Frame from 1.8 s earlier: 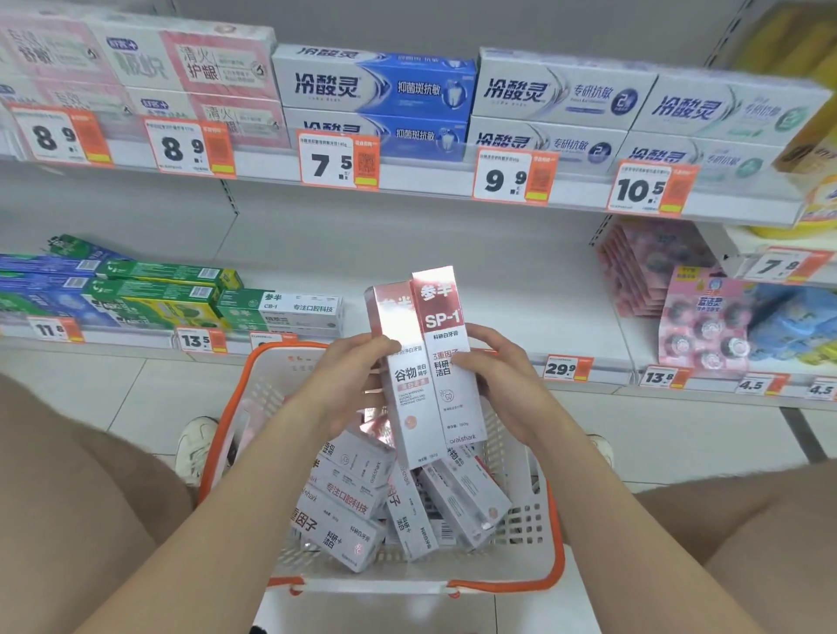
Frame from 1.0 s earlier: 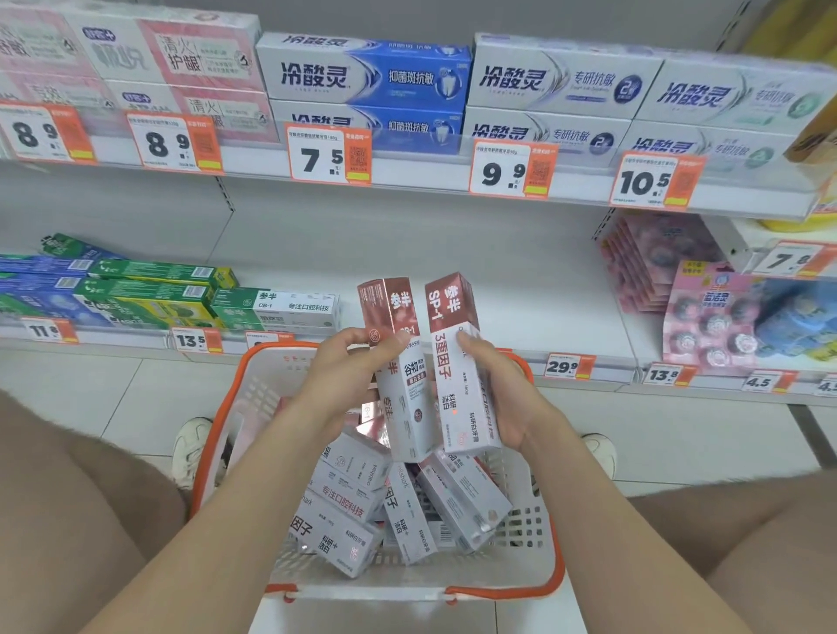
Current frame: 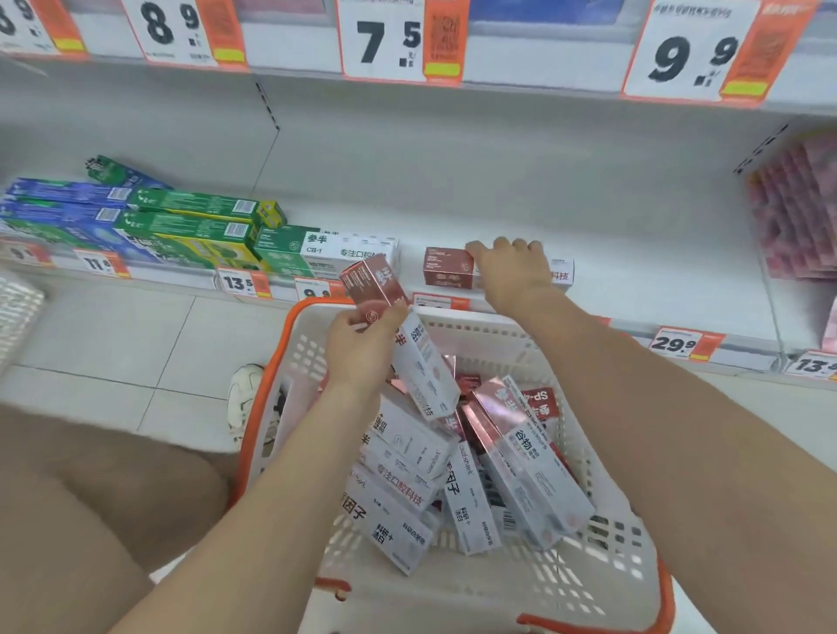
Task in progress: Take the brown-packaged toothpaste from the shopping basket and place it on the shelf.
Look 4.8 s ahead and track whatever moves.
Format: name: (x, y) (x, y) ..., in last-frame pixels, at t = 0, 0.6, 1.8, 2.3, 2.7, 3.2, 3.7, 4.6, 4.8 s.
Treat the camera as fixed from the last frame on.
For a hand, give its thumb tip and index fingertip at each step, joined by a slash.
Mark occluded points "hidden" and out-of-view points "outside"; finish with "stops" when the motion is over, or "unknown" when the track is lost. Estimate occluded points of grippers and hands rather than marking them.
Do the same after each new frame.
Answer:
brown and white SP-1 toothpaste box: (497, 269) (441, 280) (456, 281) stops
brown and white CB-1 toothpaste box: (403, 337) (407, 313) (586, 298) (593, 294) (600, 283) (595, 293) (599, 303) (609, 310) (609, 310)
brown and white CB-1 toothpaste box: (534, 451) (534, 451) (534, 451) (534, 451) (534, 451) (534, 451) (534, 451) (518, 444) (514, 441)
left hand: (407, 305)/(388, 307) (399, 291)/(395, 290) (532, 300)/(530, 274) (542, 304)/(532, 302) (540, 304)/(529, 291) (541, 306)/(526, 288) (545, 306)/(527, 299) (425, 417)/(416, 414) (385, 454)/(409, 400)
right hand: (503, 282)/(480, 249) (445, 260)/(431, 259) (617, 316)/(593, 284) (626, 308)/(621, 285) (615, 307)/(611, 269) (620, 287)/(590, 285) (578, 316)/(562, 287) (519, 479)/(525, 431) (532, 508)/(539, 453)

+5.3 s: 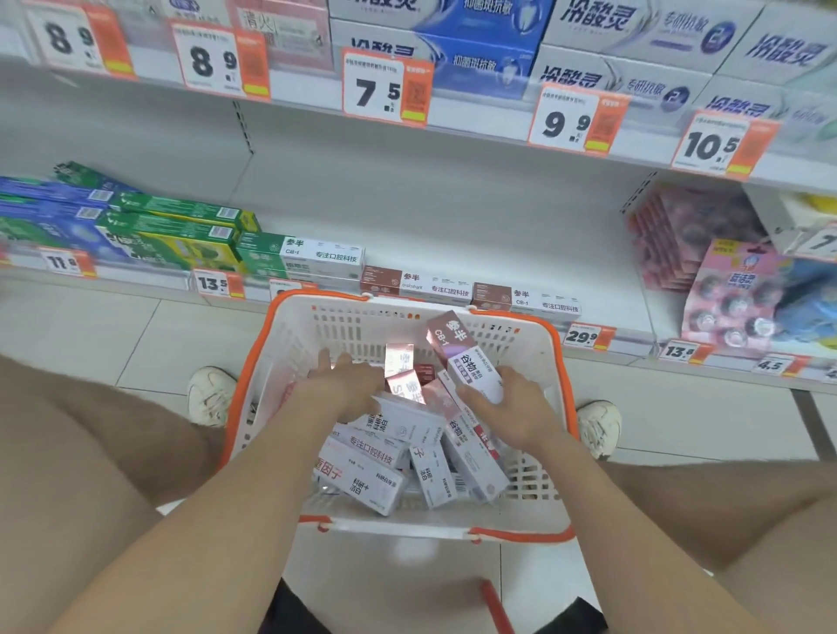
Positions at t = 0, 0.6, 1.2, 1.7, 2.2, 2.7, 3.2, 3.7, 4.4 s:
brown and white CB-1 toothpaste box: (471, 366) (489, 351) (542, 263) (523, 279) stops
brown and white SP-1 toothpaste box: (390, 417) (410, 412) (454, 323) (460, 321) (434, 319) (448, 296) (433, 230) (418, 255) (421, 248)
left hand: (368, 405)/(375, 399) (403, 387)/(416, 383) (438, 300)/(455, 309) (443, 292)/(461, 300) (420, 296)/(434, 304) (410, 287)/(405, 262) (380, 277)/(360, 250) (382, 281)/(355, 250) (381, 281)/(352, 249)
right hand: (459, 389)/(484, 379) (484, 360)/(509, 346) (552, 283)/(547, 251) (532, 297)/(519, 275) (487, 332)/(468, 302) (467, 302)/(467, 285) (422, 236)/(420, 206) (416, 265)/(404, 241) (415, 255)/(410, 229)

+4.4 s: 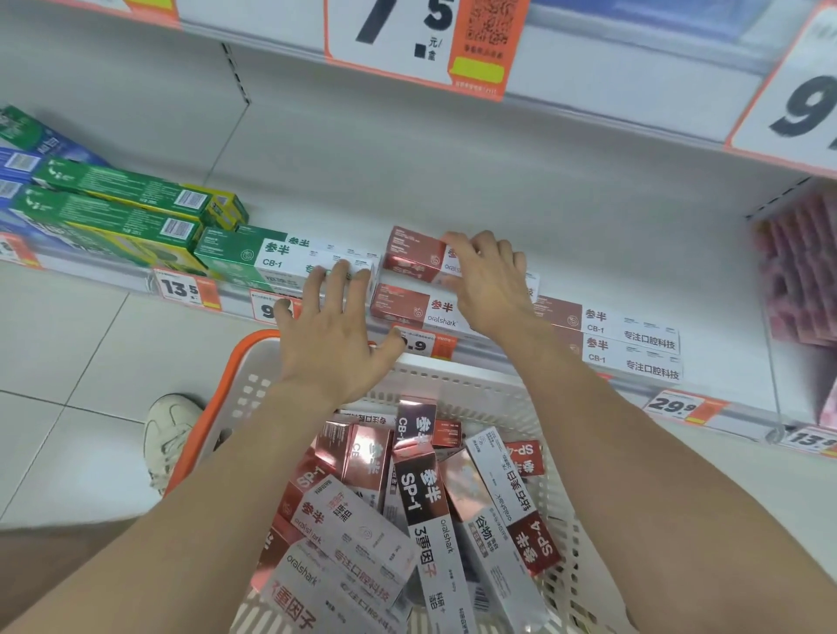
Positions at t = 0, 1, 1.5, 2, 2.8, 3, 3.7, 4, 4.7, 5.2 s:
brown and white SP-1 toothpaste box: (460, 265) (454, 289) stops
brown and white SP-1 toothpaste box: (433, 543) (433, 543) (433, 543) (433, 543) (425, 509) (436, 479) (453, 456) (461, 447) (437, 470) (425, 472)
brown and white SP-1 toothpaste box: (345, 523) (345, 523) (345, 523) (345, 523) (359, 544) (343, 537) (382, 541) (392, 507) (411, 581) (401, 535)
brown and white SP-1 toothpaste box: (320, 595) (320, 595) (320, 595) (320, 595) (334, 594) (335, 583) (375, 485) stops
left hand: (397, 324)/(360, 269) (477, 313)/(475, 272) (479, 320)/(471, 282) (451, 357)/(442, 358) (252, 630)/(333, 491) (260, 604)/(328, 481) (342, 524)/(335, 488) (344, 480)/(313, 465) (376, 559)/(388, 521) (339, 456)/(328, 469)
right hand: (451, 276)/(448, 237) (592, 320)/(610, 301) (583, 325)/(599, 298) (503, 363)/(494, 361) (424, 608)/(442, 523) (444, 546)/(454, 473) (468, 520)/(476, 469) (489, 509)/(486, 459) (447, 521)/(446, 480) (437, 529)/(442, 458)

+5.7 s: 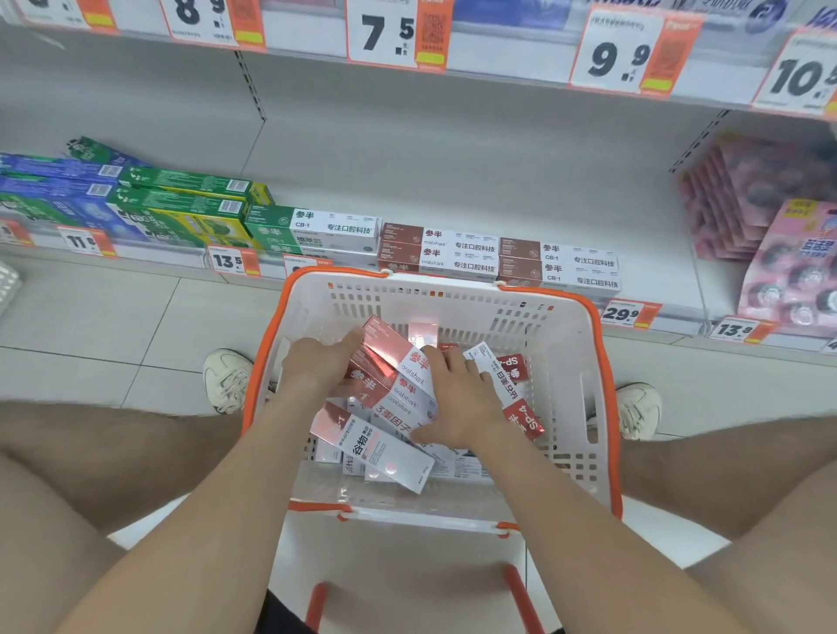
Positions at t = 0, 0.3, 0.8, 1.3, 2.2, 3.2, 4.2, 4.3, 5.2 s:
brown and white SP-1 toothpaste box: (412, 363) (418, 362) (485, 227) (467, 192) (445, 224) stops
brown and white SP-1 toothpaste box: (390, 399) (402, 386) (454, 256) (454, 223) (443, 258) (437, 255) stops
brown and white SP-1 toothpaste box: (394, 379) (394, 379) (394, 379) (394, 379) (394, 379) (405, 403) (446, 379) (444, 367) (441, 238)
brown and white CB-1 toothpaste box: (373, 447) (373, 447) (373, 447) (373, 447) (373, 447) (373, 447) (403, 401) (401, 402) (400, 393)
left hand: (363, 331)/(352, 361) (365, 323)/(361, 373) (356, 210)/(382, 249) (398, 247)/(407, 249) (393, 253)/(396, 238) (327, 437)/(356, 365) (362, 414)/(378, 371) (363, 411)/(379, 373) (368, 246)/(372, 227)
right hand: (412, 439)/(425, 351) (418, 440)/(431, 361) (466, 299)/(503, 222) (469, 238)/(470, 181) (470, 252)/(461, 217) (452, 420)/(439, 397) (465, 401)/(460, 364) (464, 388)/(459, 348) (459, 260)/(447, 225)

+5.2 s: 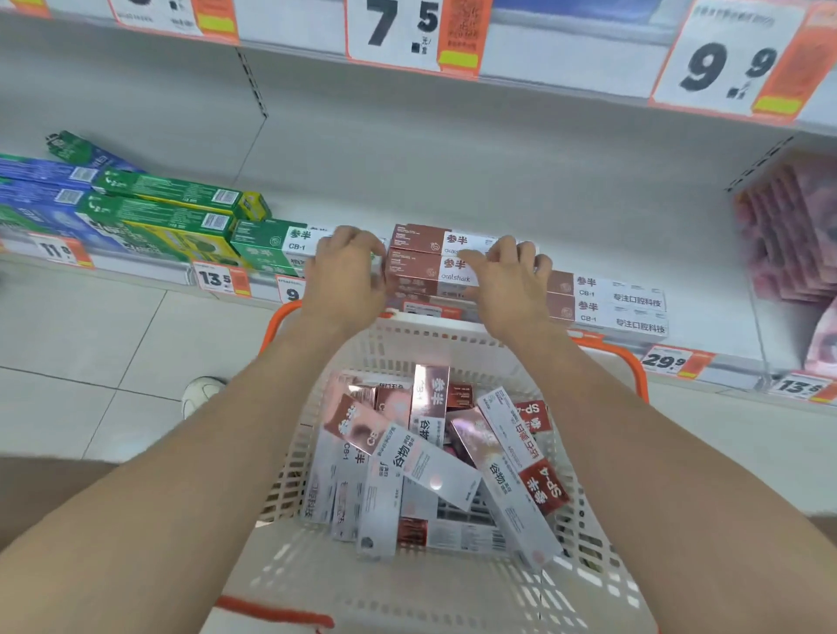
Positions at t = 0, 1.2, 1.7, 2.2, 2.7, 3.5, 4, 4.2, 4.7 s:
left hand: (371, 279)/(377, 255) (388, 274)/(394, 261) (386, 274)/(399, 266) (389, 268)/(395, 260) (377, 263)/(392, 241) (333, 261)/(345, 241) (347, 261)/(350, 251) (345, 263)/(349, 254) (298, 256)/(306, 243)
right hand: (477, 295)/(466, 253) (539, 300)/(532, 300) (533, 293)/(536, 278) (546, 276)/(545, 265) (555, 266)/(544, 249) (473, 263)/(465, 249) (444, 275)/(437, 261) (445, 275)/(438, 262) (395, 253)/(387, 232)

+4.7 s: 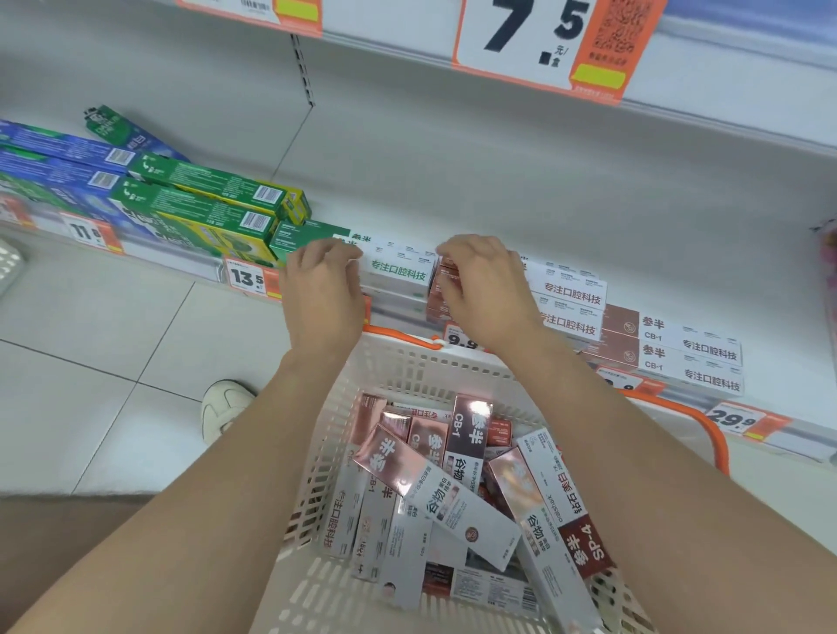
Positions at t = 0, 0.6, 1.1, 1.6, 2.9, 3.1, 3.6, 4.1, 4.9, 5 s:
brown and white CB-1 toothpaste box: (438, 497) (438, 497) (438, 497) (438, 497) (449, 527) (489, 514) (549, 520) (563, 528) (683, 449) (716, 406)
brown and white CB-1 toothpaste box: (464, 468) (464, 468) (464, 468) (464, 468) (464, 468) (464, 468) (456, 482) (500, 519) (626, 468) (647, 419)
left hand: (343, 270)/(352, 256) (320, 294)/(304, 246) (322, 291)/(307, 246) (324, 292)/(308, 250) (399, 538)/(415, 479) (425, 464)/(417, 424) (497, 447)/(467, 416) (505, 465)/(487, 437) (655, 376)/(589, 366) (661, 337)/(602, 328)
right hand: (450, 276)/(442, 251) (438, 295)/(415, 256) (429, 293)/(413, 248) (428, 290)/(414, 246) (479, 583)/(476, 500) (514, 553)/(507, 511) (561, 544)/(557, 539) (569, 521)/(589, 511) (656, 527)/(707, 446) (691, 476)/(759, 403)

